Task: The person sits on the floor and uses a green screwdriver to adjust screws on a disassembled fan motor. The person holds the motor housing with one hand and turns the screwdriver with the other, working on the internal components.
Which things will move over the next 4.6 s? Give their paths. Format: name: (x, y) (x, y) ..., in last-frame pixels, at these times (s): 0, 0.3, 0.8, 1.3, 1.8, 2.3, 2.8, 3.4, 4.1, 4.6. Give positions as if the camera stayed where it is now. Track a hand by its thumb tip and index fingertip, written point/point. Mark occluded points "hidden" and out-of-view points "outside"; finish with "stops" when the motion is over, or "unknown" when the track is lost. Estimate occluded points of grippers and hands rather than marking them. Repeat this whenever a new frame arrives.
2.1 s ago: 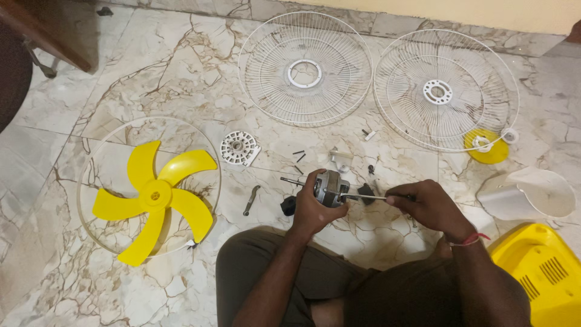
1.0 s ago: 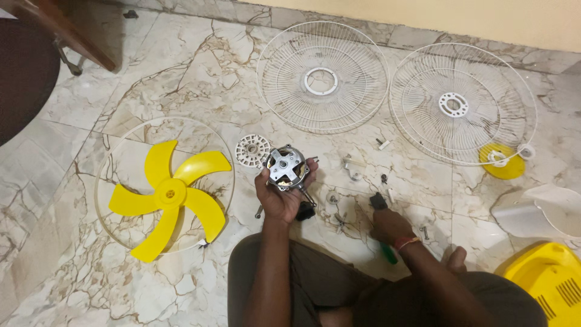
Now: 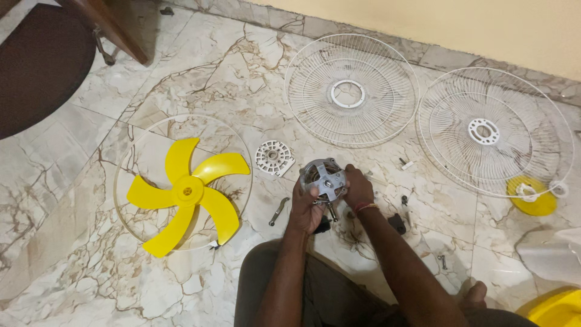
metal fan motor: (324, 180) (328, 181) (333, 184) (331, 181) (332, 180) (331, 181) (331, 181) (330, 182) (344, 200) (344, 200)
small dark screw: hidden hidden hidden hidden hidden (405, 179) (418, 175) (406, 179) (365, 195) (362, 198)
left hand: (315, 189)/(324, 166) (327, 190)/(322, 166) (340, 195)/(330, 173) (324, 185)/(332, 166) (325, 184)/(336, 163) (323, 184)/(336, 165) (322, 183)/(338, 167) (311, 172)/(338, 172) (336, 176)/(354, 192) (337, 175)/(354, 191)
right hand: (338, 182)/(340, 175) (354, 171)/(352, 166) (343, 195)/(328, 179) (371, 212)/(351, 182) (370, 216)/(354, 185) (407, 182)/(404, 177) (417, 180)/(414, 173) (413, 177)/(411, 170) (364, 198)/(364, 191) (362, 199)/(363, 193)

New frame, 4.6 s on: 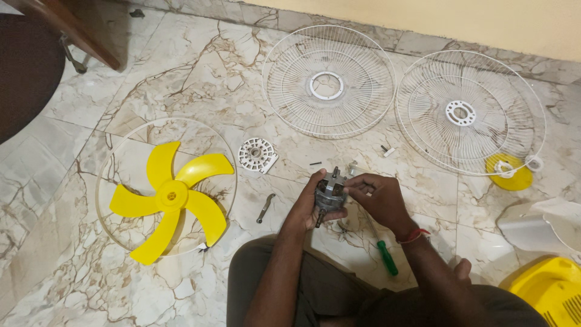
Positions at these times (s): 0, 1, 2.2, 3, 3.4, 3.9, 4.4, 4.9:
right hand: (347, 191)/(347, 185) (347, 194)/(344, 189) (344, 199)/(346, 192) (364, 180)/(355, 173) (350, 194)/(344, 188) (343, 196)/(344, 189) (342, 196)/(349, 192) (346, 196)/(352, 193)

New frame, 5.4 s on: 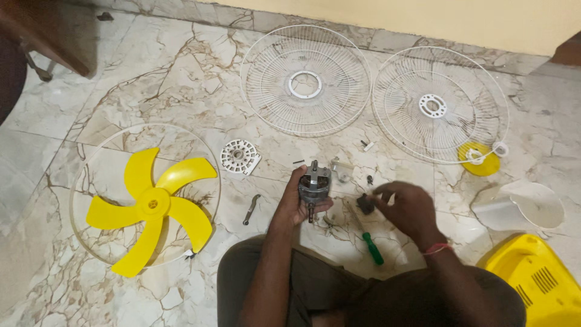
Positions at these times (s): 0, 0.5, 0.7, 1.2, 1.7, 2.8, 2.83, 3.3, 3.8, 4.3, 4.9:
metal fan motor: (314, 187) (312, 186) (315, 188) (316, 188) (317, 190) (319, 190) (319, 190) (321, 192) (323, 195) stops
green-handled screwdriver: (367, 236) (365, 210) (394, 173) (386, 172) (375, 180) (431, 141) (438, 137) (416, 148) (381, 159) (371, 167) (368, 167)
left hand: (302, 166)/(325, 181) (300, 168)/(323, 183) (303, 169)/(325, 183) (304, 169)/(326, 183) (306, 170)/(327, 183) (307, 170)/(328, 182) (308, 170)/(328, 183) (310, 171)/(330, 186) (316, 172)/(334, 193) stops
right hand: (369, 202)/(377, 198) (368, 221)/(368, 214) (390, 187)/(387, 179) (380, 184)/(387, 166) (369, 192)/(400, 155) (454, 146)/(455, 142) (458, 144)/(456, 140) (435, 146)/(431, 146) (399, 146)/(418, 131) (386, 154)/(401, 137) (383, 155)/(396, 139)

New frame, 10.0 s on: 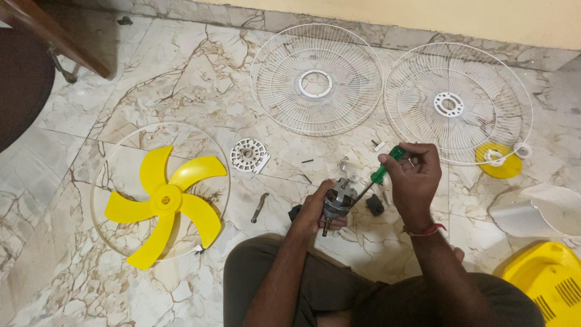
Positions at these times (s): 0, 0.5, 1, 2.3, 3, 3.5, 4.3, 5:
right hand: (383, 158)/(403, 145) (386, 156)/(397, 143) (388, 156)/(395, 142) (386, 159)/(398, 147) (389, 158)/(400, 146) (387, 159)/(398, 145) (398, 154)/(394, 139) (393, 156)/(395, 142)

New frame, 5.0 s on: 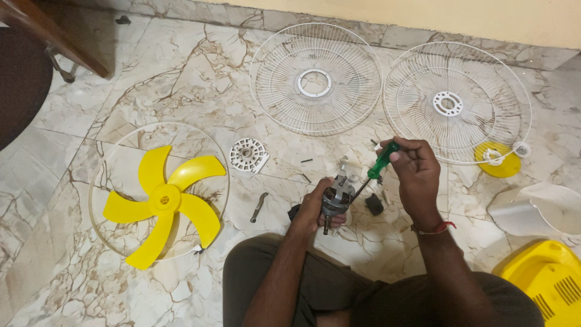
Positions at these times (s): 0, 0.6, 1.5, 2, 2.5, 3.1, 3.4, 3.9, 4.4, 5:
right hand: (393, 155)/(395, 142) (386, 161)/(398, 149) (382, 163)/(388, 142) (386, 158)/(395, 142) (386, 160)/(394, 142) (389, 157)/(386, 139) (385, 160)/(389, 142) stops

